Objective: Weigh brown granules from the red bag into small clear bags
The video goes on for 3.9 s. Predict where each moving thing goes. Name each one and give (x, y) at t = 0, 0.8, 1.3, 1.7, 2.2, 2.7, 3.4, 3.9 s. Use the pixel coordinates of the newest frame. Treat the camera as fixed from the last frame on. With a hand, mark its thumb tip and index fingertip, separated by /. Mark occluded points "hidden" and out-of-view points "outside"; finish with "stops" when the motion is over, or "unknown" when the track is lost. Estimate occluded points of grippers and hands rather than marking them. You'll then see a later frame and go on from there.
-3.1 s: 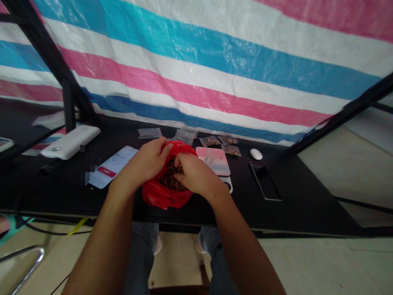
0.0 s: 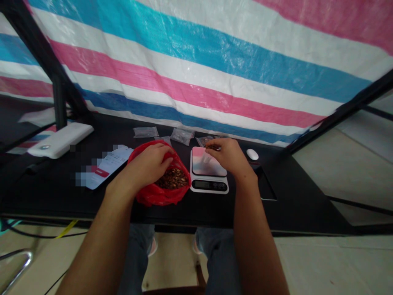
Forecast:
left hand: (171, 157)/(175, 157) (181, 155)/(185, 154) (181, 156)/(184, 156) (182, 154)/(183, 155) (199, 151)/(202, 152) (199, 154)/(201, 155) (202, 147)/(204, 149) (210, 150)/(213, 151)
right hand: (207, 150)/(203, 149) (208, 154)/(204, 152) (211, 151)/(206, 148) (217, 148)/(211, 145) (216, 154)/(210, 155) (216, 151)/(212, 149) (211, 169)/(211, 176) (212, 154)/(211, 157)

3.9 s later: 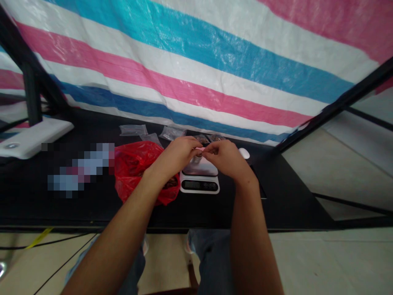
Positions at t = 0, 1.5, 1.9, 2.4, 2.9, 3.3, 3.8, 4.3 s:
left hand: (200, 149)/(204, 151) (154, 178)/(161, 176) (151, 175)/(157, 177) (154, 174)/(156, 174) (161, 169)/(160, 170) (163, 169)/(161, 169) (166, 169)/(164, 170) (166, 170)/(168, 169)
right hand: (203, 153)/(202, 157) (165, 178)/(161, 180) (162, 175)/(159, 179) (169, 169)/(164, 172) (202, 151)/(199, 154) (200, 152)/(196, 153) (197, 152)/(195, 155) (197, 154)/(192, 148)

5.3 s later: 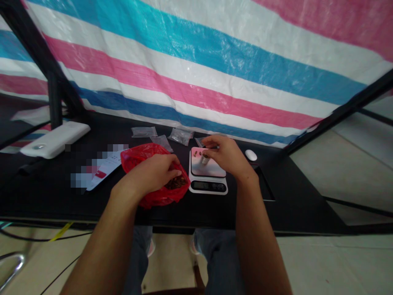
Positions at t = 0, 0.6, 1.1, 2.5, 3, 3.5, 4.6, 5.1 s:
left hand: (179, 171)/(181, 171) (197, 154)/(201, 155) (197, 154)/(200, 159) (208, 153)/(209, 157) (205, 147)/(209, 151) (156, 147)/(154, 139) (162, 137)/(164, 134) (169, 165)/(178, 166)
right hand: (205, 152)/(200, 143) (218, 139)/(214, 138) (217, 140)/(213, 140) (219, 141)/(215, 141) (218, 147)/(213, 148) (215, 150)/(211, 152) (186, 168)/(177, 172) (180, 180)/(175, 180)

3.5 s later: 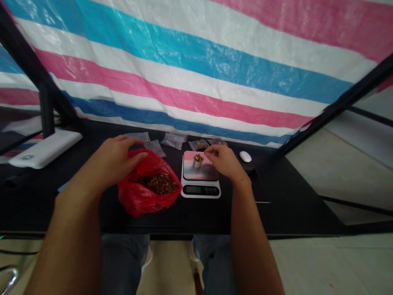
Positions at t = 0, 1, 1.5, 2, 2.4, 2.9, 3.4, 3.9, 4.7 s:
red plastic bag of granules: (148, 182) (151, 179) (146, 179) (142, 179) (140, 178) (142, 179) (145, 180) stops
left hand: (145, 153)/(144, 144) (151, 143)/(154, 139) (158, 171)/(167, 171) unknown
right hand: (207, 154)/(203, 155) (175, 173)/(166, 178) (171, 185)/(167, 186) (161, 177)/(157, 181) (158, 184)/(155, 185) (159, 186)/(157, 186) (165, 176)/(161, 176) (202, 153)/(200, 156) (199, 148)/(203, 151)

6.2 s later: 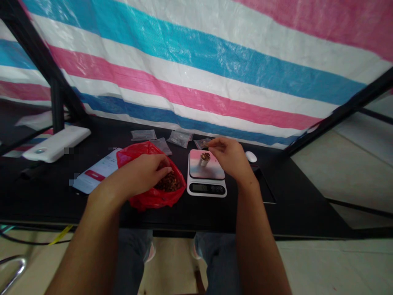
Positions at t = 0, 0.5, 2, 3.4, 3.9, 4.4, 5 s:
small clear zip bag: (161, 146) hidden (165, 151) (181, 147) (184, 151) (194, 156) (196, 155)
left hand: (171, 167)/(170, 169) (166, 148)/(182, 150) unknown
right hand: (211, 149)/(207, 147) (216, 145)/(213, 145) (173, 161)/(168, 163) (206, 153)/(201, 158) (216, 154)/(207, 149) (206, 163)/(204, 158) (204, 163)/(201, 157)

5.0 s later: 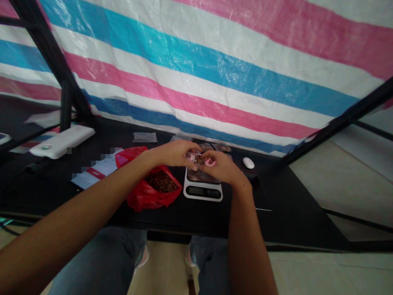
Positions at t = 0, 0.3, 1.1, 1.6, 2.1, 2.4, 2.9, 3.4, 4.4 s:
red plastic bag of granules: (151, 182) (151, 182) (151, 182) (151, 182) (151, 182) (151, 182) (151, 182) (142, 182) (139, 177)
small clear measuring cup: (204, 160) (201, 159) (198, 151) (197, 155) (206, 163) (202, 163) (200, 167) stops
small clear zip bag: (193, 158) (192, 159) (187, 160) (183, 159) (176, 154) (175, 152) (170, 152) (164, 153) (164, 153)
left hand: (197, 170)/(203, 155) (197, 171)/(202, 156) (198, 168)/(201, 151) (194, 166)/(197, 149) (183, 150)/(183, 145) (180, 151)/(181, 145) (174, 150)/(172, 140) (148, 166)/(146, 162) (155, 152)/(162, 143)
right hand: (201, 166)/(199, 160) (200, 167)/(197, 161) (197, 153)/(194, 146) (198, 161)/(194, 148) (206, 166)/(204, 158) (201, 157)/(203, 143) (163, 184)/(155, 188) (159, 185)/(156, 177) (160, 179)/(157, 180)

